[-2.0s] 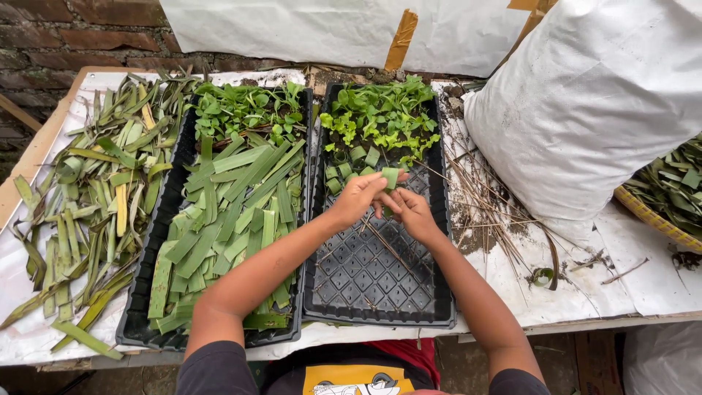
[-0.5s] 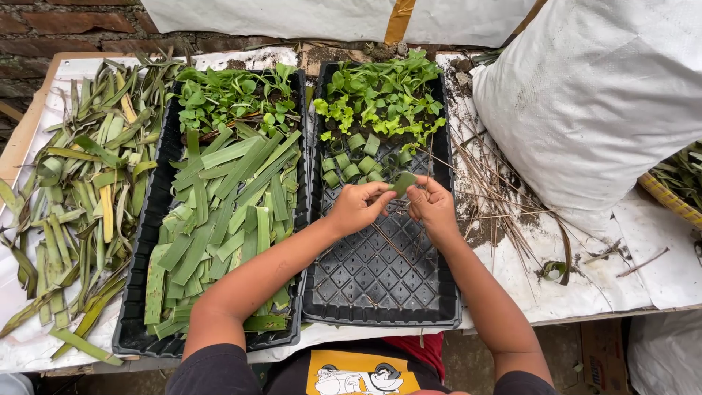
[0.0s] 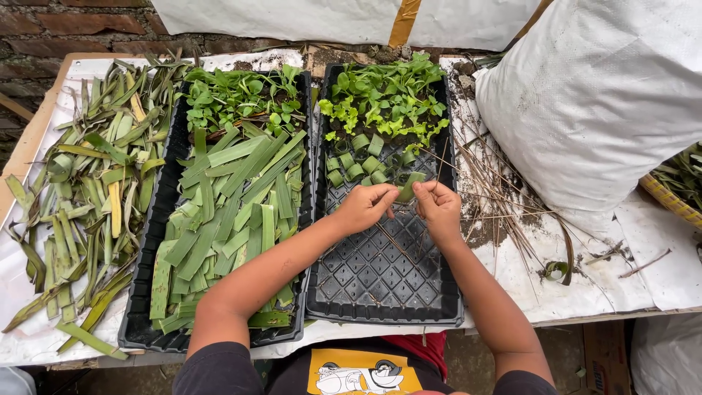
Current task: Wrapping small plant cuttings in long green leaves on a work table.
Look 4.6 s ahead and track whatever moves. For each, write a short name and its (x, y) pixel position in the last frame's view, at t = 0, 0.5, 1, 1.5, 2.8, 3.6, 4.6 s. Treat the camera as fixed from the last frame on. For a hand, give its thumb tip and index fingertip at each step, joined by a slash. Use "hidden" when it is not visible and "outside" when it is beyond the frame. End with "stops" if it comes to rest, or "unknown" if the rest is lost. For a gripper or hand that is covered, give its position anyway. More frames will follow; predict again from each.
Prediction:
green leaf strip: (410, 187) (416, 193) (394, 193) (394, 195) (407, 192) (409, 202) (399, 190)
thin brown stick: hidden (426, 219) (419, 222) (413, 208) (435, 195) (423, 223) hidden
left hand: (394, 192)/(406, 195) (407, 225)/(413, 225) (398, 196)/(412, 188) (393, 192)/(409, 180) (398, 200)/(401, 200) (401, 204)/(408, 217) (389, 185)/(391, 179)
right hand: (417, 183)/(414, 190) (431, 177)/(425, 185) (396, 212)/(399, 219) (403, 208)/(394, 205) (438, 174)/(423, 194) (401, 197)/(397, 205) (400, 198)/(398, 195)

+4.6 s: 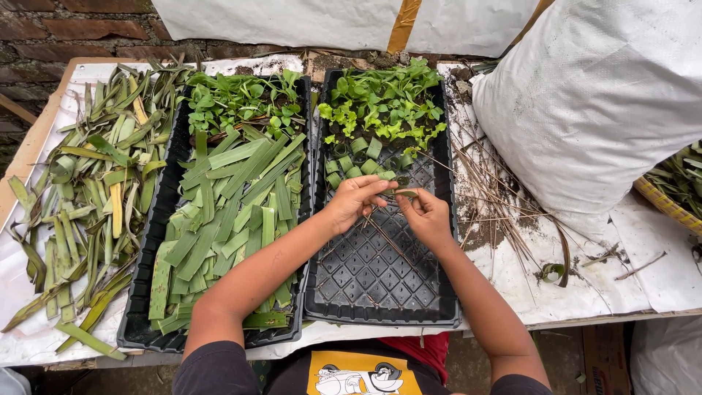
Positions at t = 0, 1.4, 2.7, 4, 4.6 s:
left hand: (387, 184)/(390, 179) (390, 206)/(401, 200) (395, 198)/(400, 195) (275, 176)/(264, 181) (254, 168)/(251, 170)
right hand: (399, 197)/(397, 195) (406, 186)/(404, 194) (404, 188)/(404, 195) (410, 187)/(402, 193) (410, 186)/(401, 193)

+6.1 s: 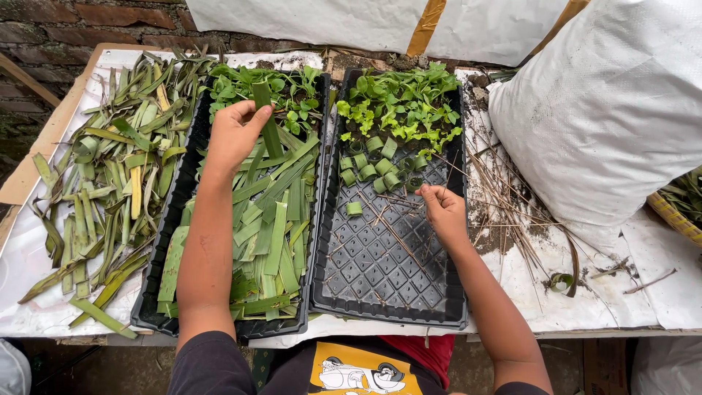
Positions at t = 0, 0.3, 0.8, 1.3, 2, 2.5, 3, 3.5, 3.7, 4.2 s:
green leaf strip: (267, 118) (360, 175) (396, 209) (414, 192) (401, 204) (395, 199) (401, 199) (404, 204) (402, 199) (405, 206)
thin brown stick: (407, 201) (403, 204) (416, 221) (429, 211) (422, 215) (414, 219) (422, 220) (422, 212) stops
left hand: (268, 109)/(271, 110) (353, 165)/(369, 166) (390, 215)/(397, 223) (403, 211)/(411, 215) (402, 213)/(411, 209) (398, 200)/(404, 190) (394, 209)/(407, 200) (396, 208)/(402, 208) (394, 206)/(400, 206) (397, 212)/(400, 213)
right hand: (425, 187)/(416, 192) (420, 196)/(404, 204) (407, 207)/(400, 211) (420, 191)/(416, 196) (409, 198)/(404, 192) (400, 215)/(398, 222) (410, 201)/(407, 208) (413, 196)/(410, 191) (403, 210)/(407, 194) (410, 198)/(411, 199)

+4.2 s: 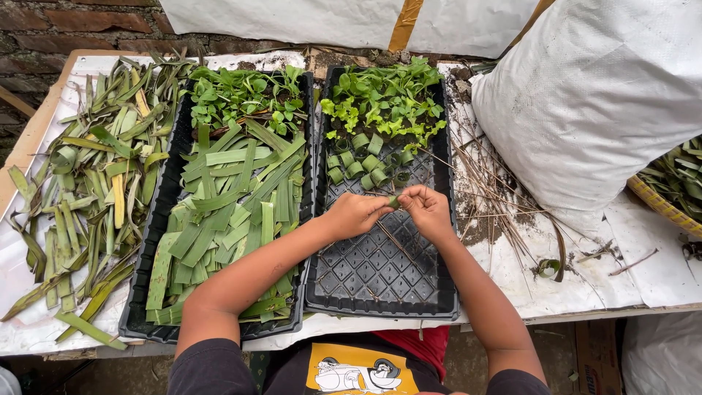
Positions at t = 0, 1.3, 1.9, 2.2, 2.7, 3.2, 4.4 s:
green leaf strip: (394, 202) (389, 202) (394, 200) (402, 194) (399, 195) (382, 181) (385, 189)
thin brown stick: (409, 208) (409, 214) (413, 213) (417, 208) (415, 208) (401, 199) (394, 202)
left hand: (386, 208)/(389, 209) (380, 211)/(386, 212) (390, 211)/(390, 212) (391, 205)/(397, 197) (390, 205)/(391, 193) (379, 188)/(379, 184) (385, 197)/(382, 193)
right hand: (398, 193)/(399, 195) (391, 202)/(396, 208) (397, 196)/(398, 205) (405, 190)/(404, 198) (400, 198)/(403, 203) (424, 195)/(411, 192) (392, 201)/(394, 199)

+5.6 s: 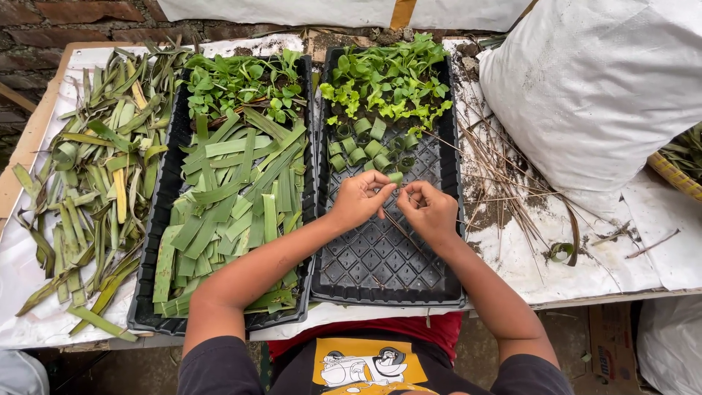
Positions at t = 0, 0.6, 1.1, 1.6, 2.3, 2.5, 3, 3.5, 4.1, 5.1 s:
right hand: (404, 190)/(404, 191) (405, 189)/(406, 192) (401, 188)/(402, 186) (400, 191)/(400, 189) (418, 181)/(408, 174) (413, 192)/(408, 172) (401, 187)/(399, 183) (401, 192)/(399, 190) (402, 195)/(403, 197) (403, 192)/(403, 190)

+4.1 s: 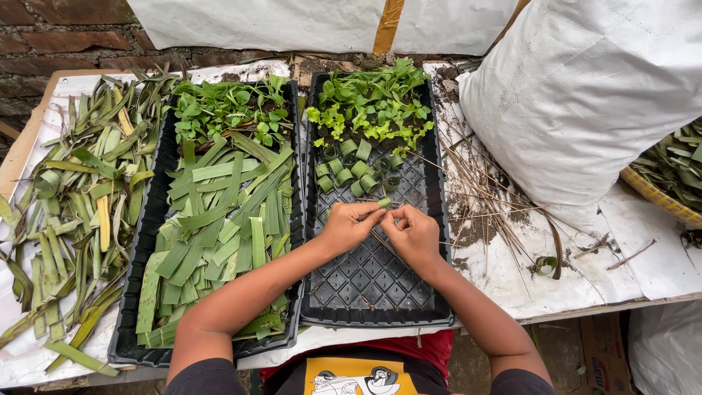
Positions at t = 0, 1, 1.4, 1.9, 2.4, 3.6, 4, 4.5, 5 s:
green leaf strip: (384, 203) (384, 202) (383, 196) (381, 195) (383, 197) (395, 191) (394, 191) (393, 193) (399, 197)
left hand: (382, 211)/(387, 208) (379, 212)/(389, 204) (378, 207)/(383, 194) (378, 204)/(380, 193) (381, 207)/(386, 195) (372, 201)/(373, 186) (370, 205)/(372, 182) (372, 208)/(373, 181) (375, 213)/(377, 192)
right hand: (389, 215)/(389, 217) (389, 213)/(389, 211) (392, 208)/(391, 205) (390, 205)/(390, 203) (391, 206)/(393, 199) (399, 199)/(401, 199) stops

